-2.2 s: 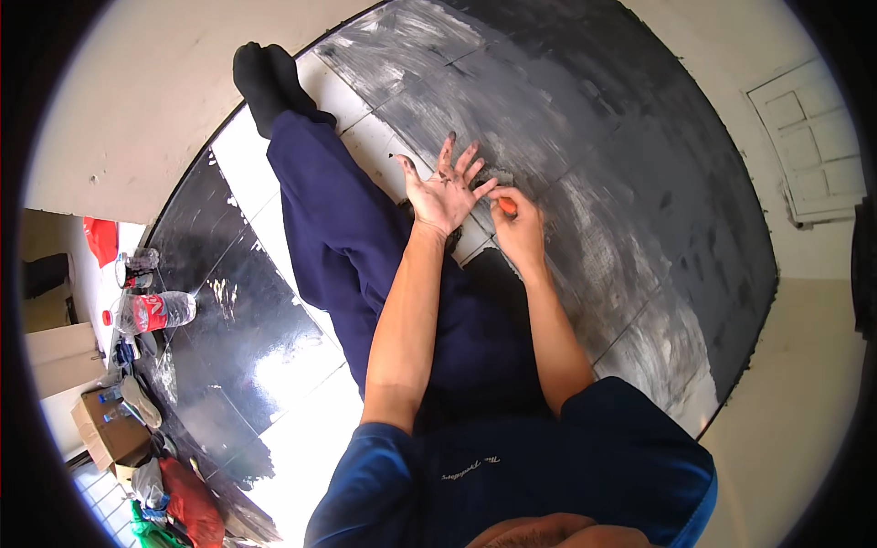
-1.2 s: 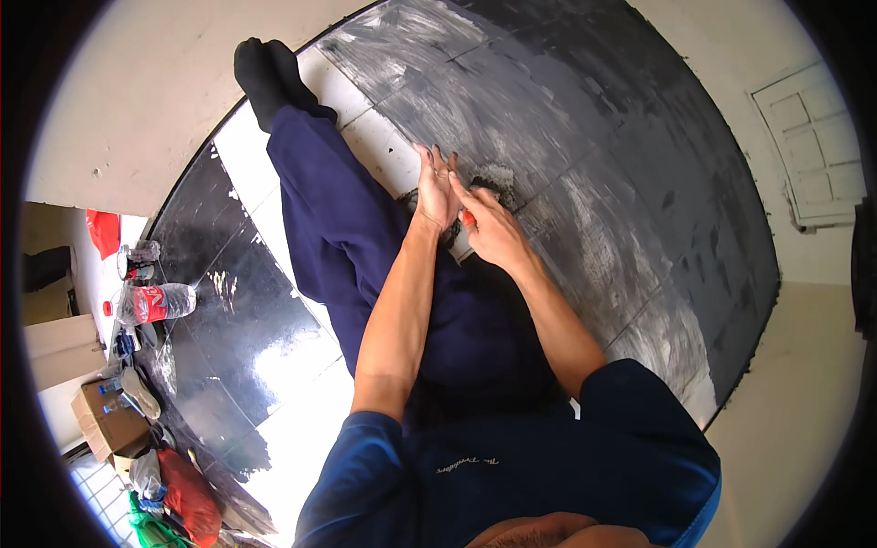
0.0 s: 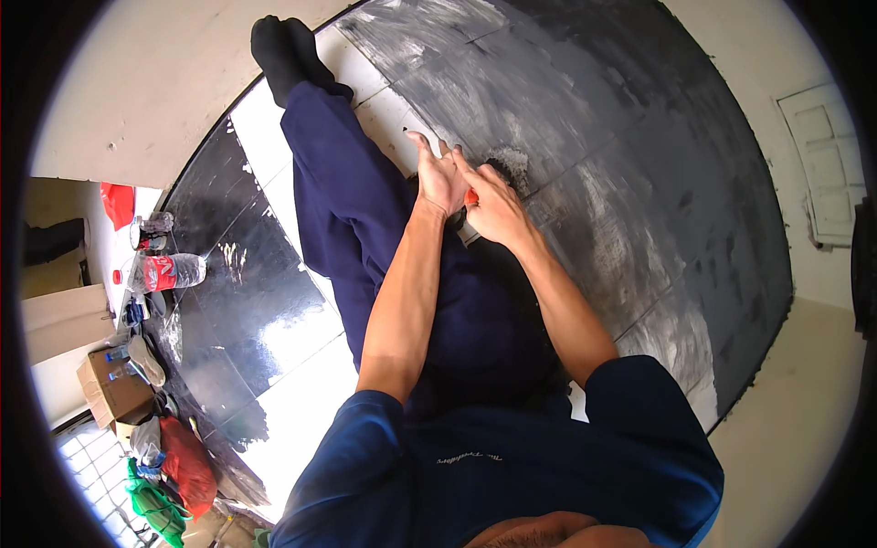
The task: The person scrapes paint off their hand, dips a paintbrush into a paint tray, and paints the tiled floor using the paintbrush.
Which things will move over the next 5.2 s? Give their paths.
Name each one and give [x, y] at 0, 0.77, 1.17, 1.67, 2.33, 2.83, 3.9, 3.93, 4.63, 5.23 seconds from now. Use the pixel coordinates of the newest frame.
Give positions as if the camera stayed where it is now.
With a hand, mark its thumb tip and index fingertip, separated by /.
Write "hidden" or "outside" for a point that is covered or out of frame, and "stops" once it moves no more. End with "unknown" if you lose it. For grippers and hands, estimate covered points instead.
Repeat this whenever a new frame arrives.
orange-handled paintbrush: [473, 196] [487, 171] [486, 164] [481, 182] [537, 192] [526, 224] [519, 220] [519, 221] [525, 219] [533, 218]
left hand: [403, 135]/[450, 137] [394, 136]/[461, 129] [397, 133]/[466, 123] [410, 124]/[461, 122] [467, 141]/[473, 144] [486, 153]/[480, 158] [486, 135]/[493, 151] [486, 135]/[493, 151] [487, 138]/[488, 156] [495, 142]/[491, 157]
right hand: [477, 201]/[458, 152] [473, 171]/[477, 165] [465, 159]/[476, 157] [462, 176]/[475, 165] [561, 186]/[562, 184] [545, 244]/[544, 237] [514, 254]/[514, 241] [514, 254]/[514, 241] [518, 252]/[519, 238] [525, 248]/[527, 235]

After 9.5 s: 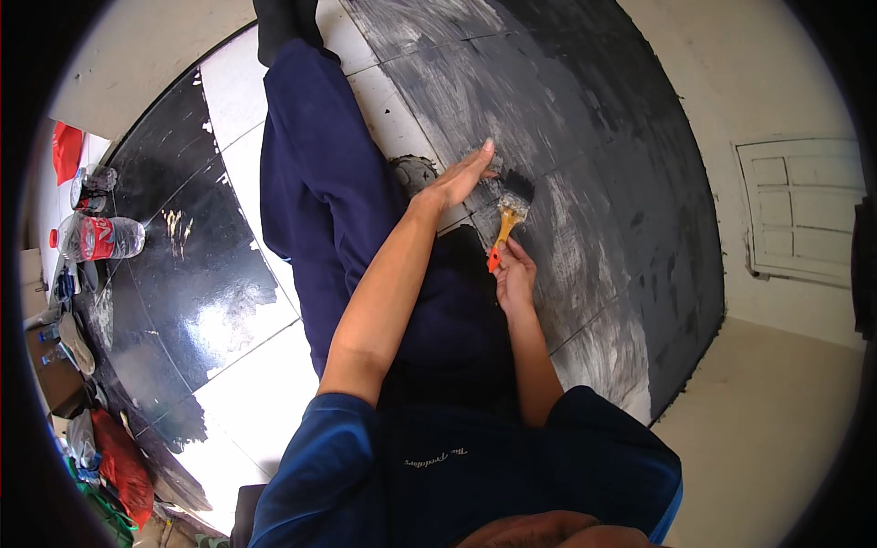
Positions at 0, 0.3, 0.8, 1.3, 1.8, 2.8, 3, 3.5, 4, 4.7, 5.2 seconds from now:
orange-handled paintbrush: [510, 218] [508, 221] [492, 219] [503, 224] [506, 221] [515, 155] [518, 154] [519, 174] [500, 152] [474, 194] [506, 173]
left hand: [489, 142]/[483, 152] [490, 144]/[481, 152] [490, 142]/[480, 148] [493, 144]/[480, 154] [492, 148]/[478, 159] [476, 149]/[460, 146] [470, 142]/[454, 141] [475, 135]/[459, 143] [445, 112]/[461, 135] [450, 120]/[457, 137] [496, 143]/[491, 147]
right hand: [501, 246]/[500, 235] [500, 246]/[499, 236] [490, 249]/[488, 236] [499, 245]/[496, 237] [506, 240]/[503, 234] [521, 148]/[525, 145] [528, 143]/[530, 141] [530, 158]/[533, 160] [498, 142]/[508, 145] [476, 174]/[479, 173] [518, 163]/[511, 158]

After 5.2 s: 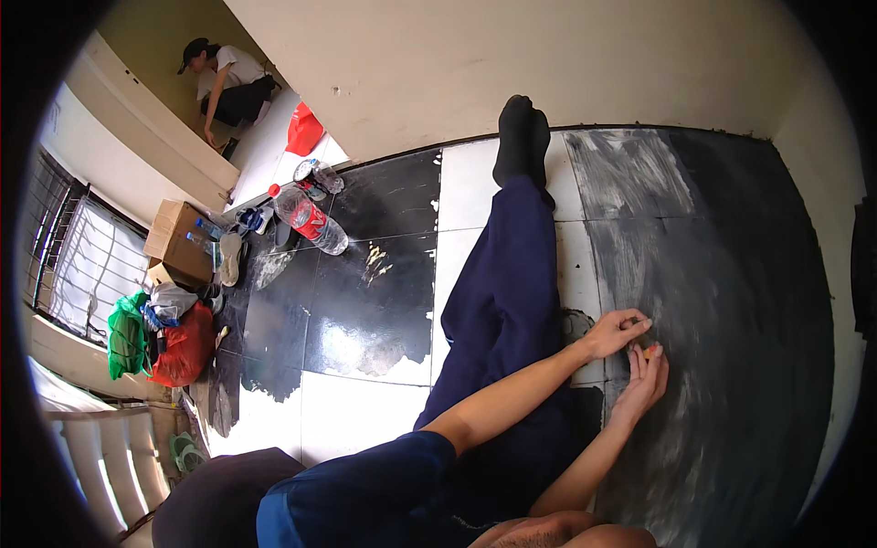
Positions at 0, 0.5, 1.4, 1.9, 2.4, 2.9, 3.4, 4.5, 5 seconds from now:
orange-handled paintbrush: [645, 355] [644, 345] [638, 336] [651, 344] [647, 347] [656, 353] [652, 365] [649, 324] [669, 329]
left hand: [648, 326]/[644, 328] [646, 318]/[645, 317] [647, 318]/[641, 337] [648, 325]/[649, 332] [638, 318]/[639, 311] [622, 304]/[623, 298] [590, 285]/[590, 285] stops
right hand: [657, 350]/[656, 343] [659, 344]/[657, 340] [647, 339]/[651, 335] [649, 345]/[658, 342] [655, 355]/[662, 355] [662, 355]/[665, 356] [667, 364]/[669, 365] [655, 317]/[657, 319] [670, 320]/[672, 322]

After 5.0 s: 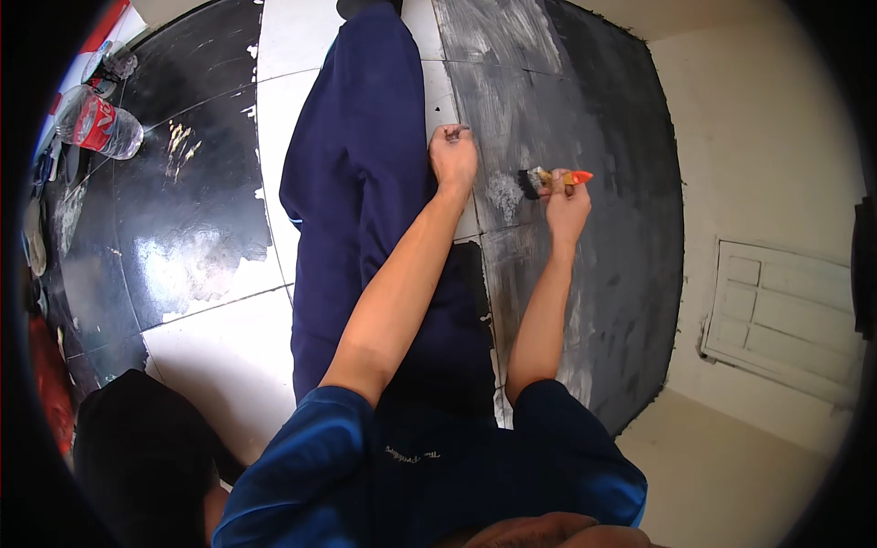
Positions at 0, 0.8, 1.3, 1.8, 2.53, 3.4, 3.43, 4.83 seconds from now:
orange-handled paintbrush: [551, 181] [534, 199] [544, 200] [540, 185] [558, 198] [521, 223] [528, 226] [515, 236]
white paint tray with dark paint: hidden hidden [230, 476] [230, 476] [230, 476] [230, 476] [230, 476] [203, 154]
left hand: [464, 131]/[462, 130] [465, 127]/[463, 126] [461, 131]/[460, 131] [463, 140]/[460, 141] [471, 139]/[468, 139] [478, 148]/[474, 147] [480, 148]/[476, 148] [191, 186]/[203, 180]
right hand: [553, 172]/[552, 174] [542, 191]/[541, 192] [537, 193]/[535, 192] [541, 183]/[541, 181] [562, 194]/[560, 194] [520, 229]/[527, 223] [525, 231]/[531, 226] [519, 240]/[522, 239]

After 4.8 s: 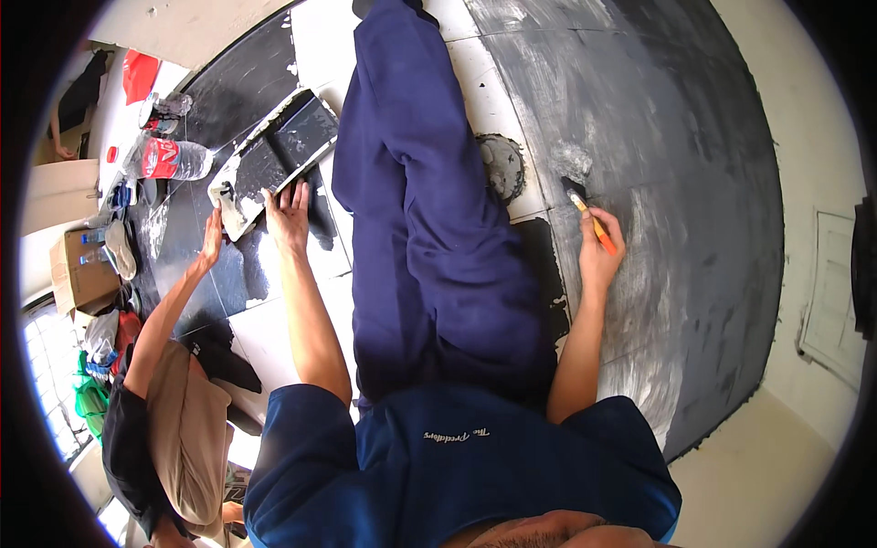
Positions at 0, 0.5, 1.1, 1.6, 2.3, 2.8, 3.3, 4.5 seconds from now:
orange-handled paintbrush: [585, 211] [596, 216] [595, 217] [648, 215] [735, 82] [598, 45] [621, 57] [561, 24]
white paint tray with dark paint: [274, 162] [264, 147] [272, 159] [244, 144] [265, 72] [516, 49] [549, 63] [473, 13]
left hand: [263, 190]/[277, 184] [254, 180]/[265, 174] [259, 191]/[269, 182] [223, 189]/[237, 177] [270, 91]/[300, 87] [479, 77]/[486, 96] [519, 78]/[520, 97] [430, 12]/[439, 33]
right hand: [590, 215]/[593, 213] [600, 218]/[602, 216] [604, 221]/[606, 217] [665, 219]/[661, 214] [783, 92]/[768, 86] [594, 25]/[608, 38] [618, 46]/[625, 52] [555, 16]/[568, 23]

